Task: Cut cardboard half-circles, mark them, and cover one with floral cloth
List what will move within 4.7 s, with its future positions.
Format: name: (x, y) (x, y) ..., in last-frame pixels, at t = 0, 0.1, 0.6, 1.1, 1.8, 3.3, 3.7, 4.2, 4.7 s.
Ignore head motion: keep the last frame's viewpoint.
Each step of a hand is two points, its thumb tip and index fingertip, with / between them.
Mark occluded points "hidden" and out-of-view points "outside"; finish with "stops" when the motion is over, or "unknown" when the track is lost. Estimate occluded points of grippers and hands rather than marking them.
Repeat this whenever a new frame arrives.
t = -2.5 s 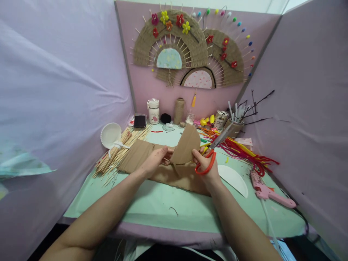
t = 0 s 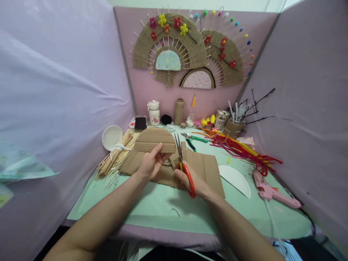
scissors with red and yellow handles: (182, 164) (182, 164) (183, 165) (182, 165) (183, 166) (186, 164) (188, 160) (185, 164) (184, 165)
plain cardboard half-circle: (156, 141) (156, 142) (157, 143) (156, 144) (157, 145) (160, 147) stops
left hand: (162, 143)/(162, 139) (163, 143)/(162, 139) (164, 144)/(163, 140) (165, 145)/(164, 141) (165, 146)/(164, 142) (169, 148)/(168, 147) (168, 149)/(168, 146) stops
right hand: (174, 169)/(179, 171) (173, 169)/(178, 172) (173, 169)/(178, 175) (175, 166)/(178, 177) (178, 162)/(180, 179) (179, 163)/(186, 177) (187, 157)/(185, 171) (181, 166)/(182, 176) (182, 165)/(184, 179)

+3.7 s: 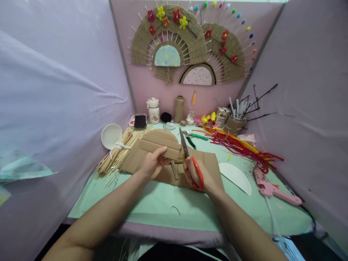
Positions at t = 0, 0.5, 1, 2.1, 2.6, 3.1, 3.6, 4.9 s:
right hand: (187, 156)/(185, 169) (181, 164)/(182, 174) (182, 163)/(184, 177) (180, 161)/(189, 174) (180, 164)/(185, 176) (184, 163)/(185, 176) (183, 161)/(185, 178) (179, 163)/(188, 178)

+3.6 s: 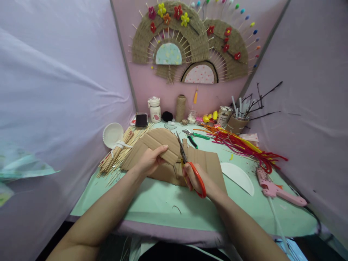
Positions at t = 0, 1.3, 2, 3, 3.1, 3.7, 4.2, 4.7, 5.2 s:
plain cardboard half-circle: (162, 145) (161, 148) (161, 147) (165, 153) stops
left hand: (168, 146)/(167, 138) (168, 145)/(167, 139) (167, 144)/(167, 139) (171, 151)/(172, 148) (171, 151)/(172, 148) (169, 153)/(171, 149) (168, 152)/(170, 148) (169, 156)/(171, 151) (169, 156)/(171, 150)
right hand: (184, 161)/(186, 178) (180, 162)/(189, 178) (181, 162)/(187, 169) (188, 160)/(185, 176) (189, 160)/(184, 175) (180, 164)/(190, 174) (183, 165)/(189, 172) (182, 171)/(186, 171) (182, 172)/(186, 165)

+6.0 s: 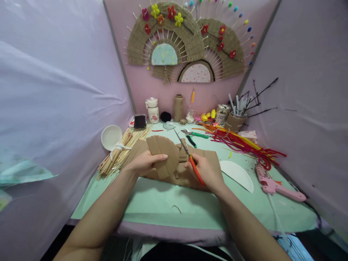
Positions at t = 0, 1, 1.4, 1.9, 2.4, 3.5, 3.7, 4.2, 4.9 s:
scissors with red and yellow handles: (190, 157) (193, 153) (188, 158) (184, 160) (184, 160) (183, 163) (183, 163) (184, 163) (187, 156)
plain cardboard half-circle: (164, 157) (171, 161) (167, 164) (165, 164) (165, 164) (164, 167) (163, 167) (162, 168) (170, 158)
left hand: (167, 157)/(170, 152) (171, 152)/(173, 150) (167, 148)/(168, 151) (166, 149)/(169, 151) (167, 151)/(170, 152) (169, 157)/(173, 155) (169, 157)/(173, 156) (168, 158)/(171, 158) (158, 139)/(165, 141)
right hand: (184, 163)/(189, 166) (180, 161)/(188, 161) (182, 168)/(183, 160) (179, 173)/(182, 164) (180, 170)/(186, 168) (178, 174)/(185, 171) (179, 173)/(186, 172) (181, 171)/(185, 172) (178, 165)/(182, 161)

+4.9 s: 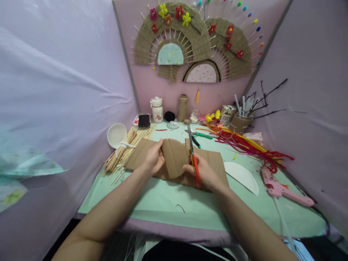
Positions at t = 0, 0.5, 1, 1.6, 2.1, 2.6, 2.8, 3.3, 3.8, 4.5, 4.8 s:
scissors with red and yellow handles: (192, 155) (222, 147) (245, 148) (238, 147) (234, 146) (232, 146) (231, 146) (223, 142) (228, 158) (235, 165) (237, 159)
plain cardboard half-circle: (175, 157) (199, 140) (227, 130) (220, 134) (216, 135) (212, 136) (213, 136) (199, 143) (208, 166) (212, 171) (215, 165)
cardboard half-circle with black printed mark: hidden hidden hidden hidden hidden hidden (184, 139) (176, 135) (208, 155) (213, 162) hidden
left hand: (163, 138)/(170, 140) (159, 134)/(160, 130) (158, 141)/(155, 134) (167, 138)/(169, 137) (187, 141)/(185, 140) unknown
right hand: (183, 164)/(187, 161) (204, 146)/(211, 151) (228, 139)/(235, 145) (222, 139)/(228, 144) (220, 140)/(223, 144) (217, 141)/(220, 144) (217, 140)/(220, 144) (208, 145)/(214, 145) (219, 163)/(224, 162) (222, 169)/(227, 164) (226, 162)/(231, 158)

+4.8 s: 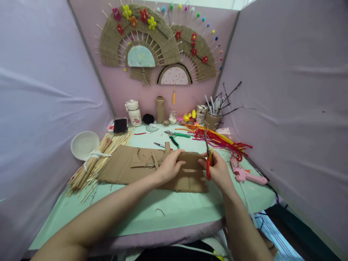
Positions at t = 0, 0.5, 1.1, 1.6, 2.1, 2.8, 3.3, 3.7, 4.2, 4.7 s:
scissors with red and yellow handles: (208, 155) (207, 135) (205, 137) (208, 135) (200, 141) (220, 135) (206, 136) (205, 137) (210, 138) (211, 138)
plain cardboard half-circle: (190, 163) (196, 140) (193, 141) (192, 137) (193, 148) hidden hidden hidden hidden hidden
cardboard half-circle with black printed mark: hidden hidden hidden hidden (194, 146) (197, 135) (195, 140) stops
left hand: (184, 160)/(188, 154) (193, 142)/(194, 136) (190, 145)/(189, 140) (190, 141)/(188, 136) (194, 145)/(191, 143) (190, 139)/(192, 135) (190, 142)/(190, 137) stops
right hand: (199, 159)/(204, 154) (201, 138)/(206, 138) (198, 140)/(203, 137) (200, 133)/(204, 135) (197, 142)/(194, 145) (208, 131)/(214, 132) (200, 140)/(204, 138) (200, 140)/(204, 139) (201, 138)/(207, 139) (201, 138)/(208, 139)

